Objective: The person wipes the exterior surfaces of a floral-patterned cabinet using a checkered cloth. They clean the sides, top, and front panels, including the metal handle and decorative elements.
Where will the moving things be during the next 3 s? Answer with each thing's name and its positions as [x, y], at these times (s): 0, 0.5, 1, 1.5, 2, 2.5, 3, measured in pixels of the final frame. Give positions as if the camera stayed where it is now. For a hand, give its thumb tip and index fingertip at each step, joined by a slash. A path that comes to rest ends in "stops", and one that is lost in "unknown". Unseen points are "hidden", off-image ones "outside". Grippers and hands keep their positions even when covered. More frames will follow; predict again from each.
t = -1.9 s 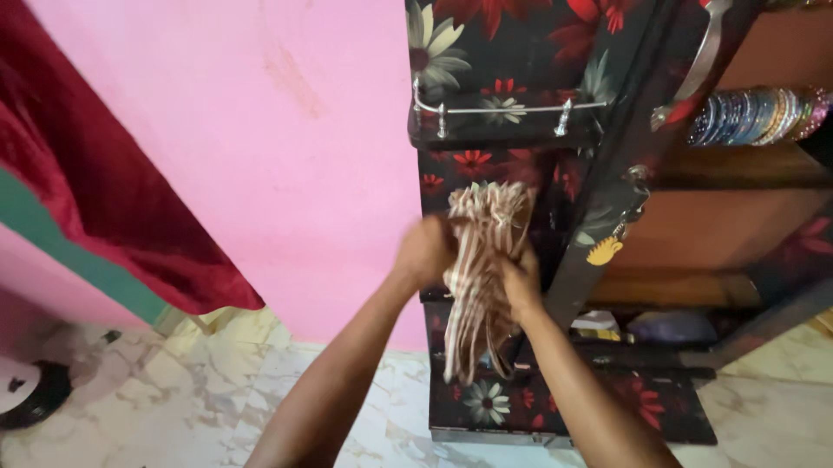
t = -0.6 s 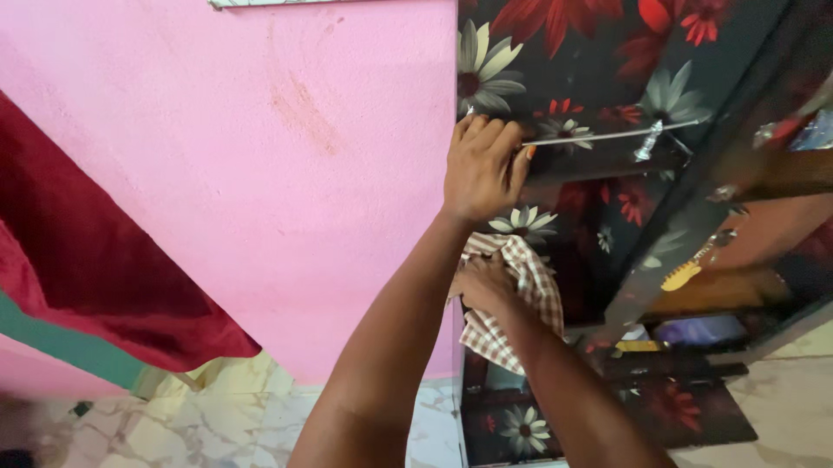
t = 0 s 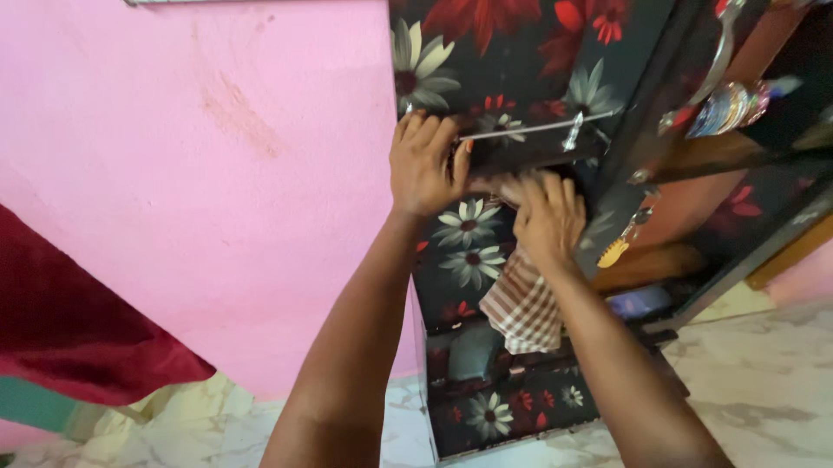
brown and white checkered cloth: [526, 279] [513, 305] [492, 325] [499, 291] [496, 313] [442, 369] [571, 248]
left hand: [469, 143]/[467, 123] [462, 150]/[461, 127] [463, 148]/[459, 130] [462, 150]/[460, 138] [460, 153]/[458, 140] [464, 154]/[462, 137] [454, 157]/[443, 134]
right hand: [527, 211]/[526, 185] [480, 267]/[481, 243] [393, 306]/[389, 290] [526, 235]/[541, 203] [483, 283]/[476, 254] [405, 332]/[391, 320] [606, 159]/[621, 95]

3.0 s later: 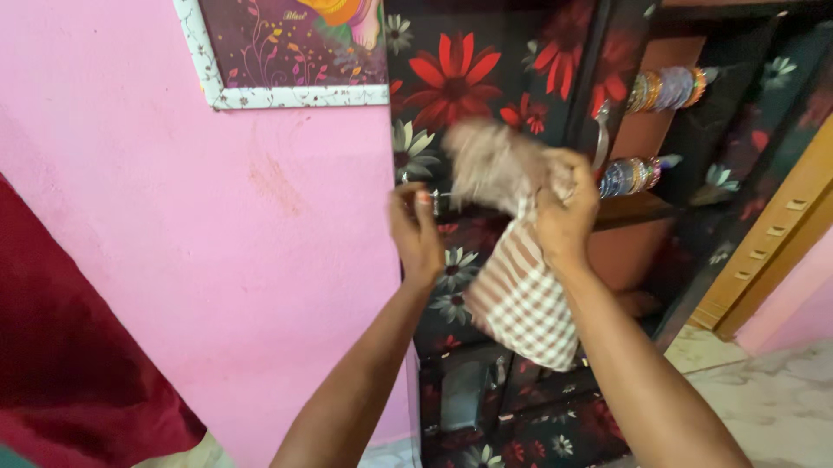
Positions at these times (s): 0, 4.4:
brown and white checkered cloth: [518, 254] [462, 162]
left hand: [438, 196]/[430, 184] [500, 165]/[498, 161]

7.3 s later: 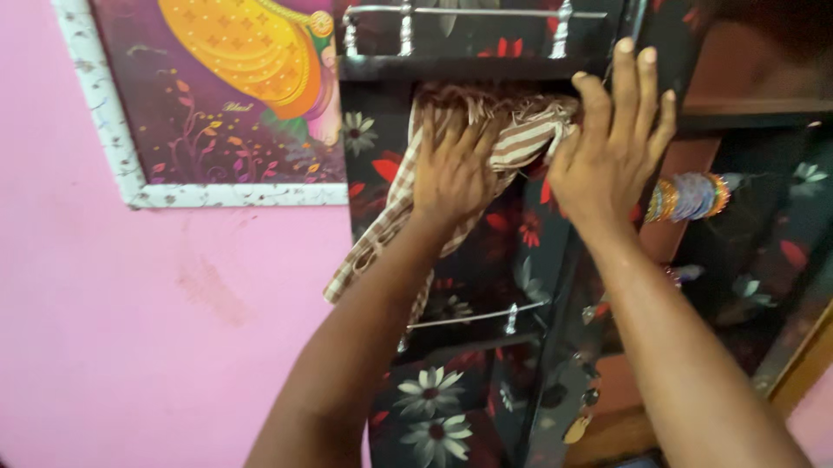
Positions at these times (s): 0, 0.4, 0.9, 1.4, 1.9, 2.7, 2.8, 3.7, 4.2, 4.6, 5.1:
brown and white checkered cloth: [449, 169] [454, 214] [456, 194] [460, 180] [460, 228] [422, 265] [419, 260] [289, 187] [522, 155] [480, 198] [406, 160]
left hand: [487, 171]/[496, 113] [510, 232]/[511, 182] [513, 207]/[507, 154] [508, 195]/[506, 129] [511, 244]/[515, 189] [466, 271]/[466, 262] [463, 264]/[467, 250] [302, 173]/[312, 138] [339, 183]/[318, 133] [391, 250]/[332, 195] [371, 258]/[320, 205]
right hand: [579, 128]/[583, 82] [582, 128]/[585, 78] [575, 123]/[580, 73] [570, 123]/[583, 79] [570, 132]/[583, 76] [590, 137]/[574, 105] [583, 135]/[572, 104] [444, 200]/[464, 145] [511, 145]/[577, 81] [428, 164]/[471, 103] [330, 161]/[294, 113]

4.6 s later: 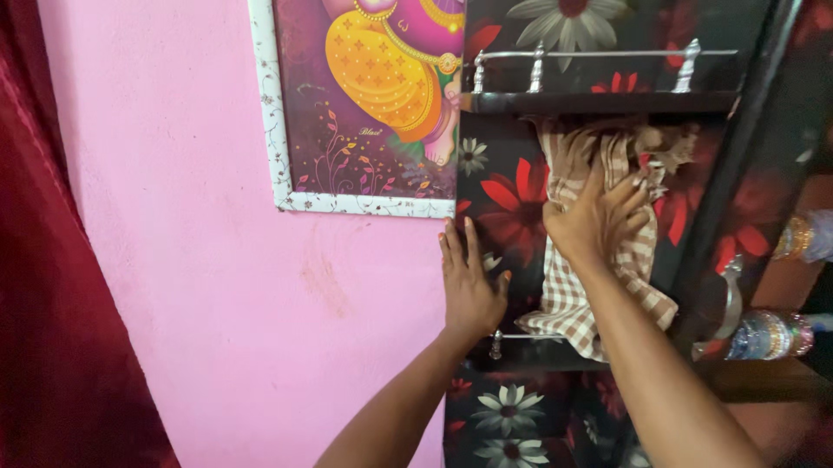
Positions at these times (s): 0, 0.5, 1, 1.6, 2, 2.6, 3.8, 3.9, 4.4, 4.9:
brown and white checkered cloth: [599, 241] [535, 197] [544, 295] [615, 306] [608, 316] [579, 219] [489, 314] [522, 335] [518, 334] [485, 259]
left hand: [506, 277]/[464, 220] [484, 282]/[447, 228] [488, 283]/[457, 257] [497, 291]/[454, 260] [496, 291]/[461, 263] [486, 292]/[461, 267] [422, 390]/[418, 364] [420, 377]/[417, 354] [483, 305]/[478, 285] [503, 326]/[507, 307]
right hand: [549, 204]/[601, 153] [466, 191]/[445, 150] [497, 296]/[482, 264] [535, 329]/[503, 259] [578, 323]/[593, 288] [586, 242]/[600, 199] [565, 259]/[547, 212] [587, 284]/[565, 239] [564, 295]/[574, 262] [536, 223]/[553, 192]

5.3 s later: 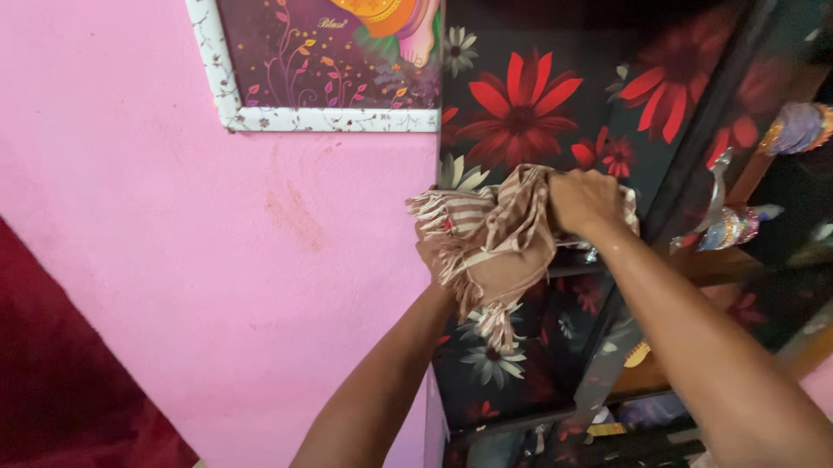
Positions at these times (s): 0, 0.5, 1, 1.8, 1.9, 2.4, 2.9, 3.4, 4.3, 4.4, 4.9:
brown and white checkered cloth: [501, 241] [469, 230] [482, 247] [490, 243] [506, 238] [508, 326] [621, 393] outside [624, 462] [637, 452] [546, 387]
left hand: [489, 238]/[488, 217] [458, 223]/[454, 197] [458, 224]/[448, 195] [475, 235]/[469, 210] [475, 234]/[468, 211] [453, 216]/[440, 201] [658, 287]/[619, 263] [664, 346]/[659, 331] [556, 299]/[552, 295] [533, 264]/[535, 262] [518, 243]/[507, 250]
right hand: [557, 200]/[558, 185] [525, 144]/[514, 121] [519, 189]/[514, 180] [566, 166]/[555, 133] [570, 177]/[563, 146] [566, 242]/[576, 204] [650, 312]/[666, 281] [733, 438]/[696, 385] [722, 339]/[709, 339] [755, 319]/[743, 329] [524, 302]/[542, 268]

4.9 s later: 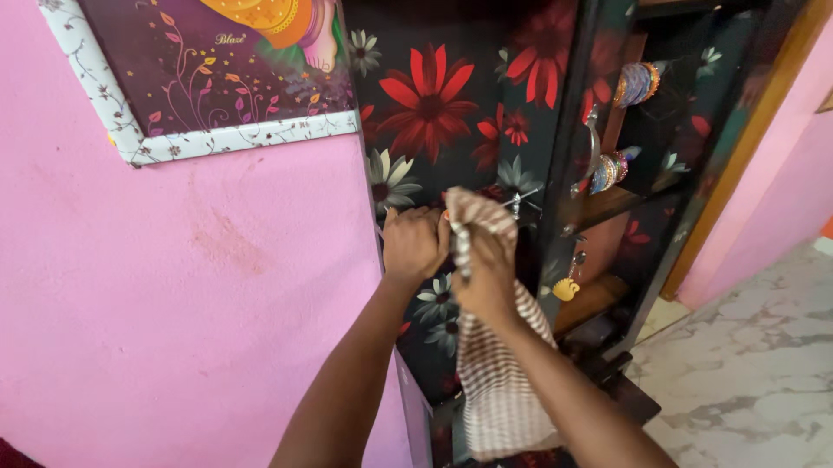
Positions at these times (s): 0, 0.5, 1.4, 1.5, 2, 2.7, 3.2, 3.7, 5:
brown and white checkered cloth: [497, 331] [482, 352] [471, 355] [481, 352] [486, 352] [534, 315] [558, 315] [530, 321] [527, 330]
right hand: [464, 267]/[471, 234] [462, 273]/[466, 247] [464, 268]/[459, 248] [478, 262]/[471, 241] [496, 276]/[494, 263] [518, 239]/[521, 221] [587, 225]/[592, 215] [535, 224]/[526, 207] [539, 240]/[534, 221]

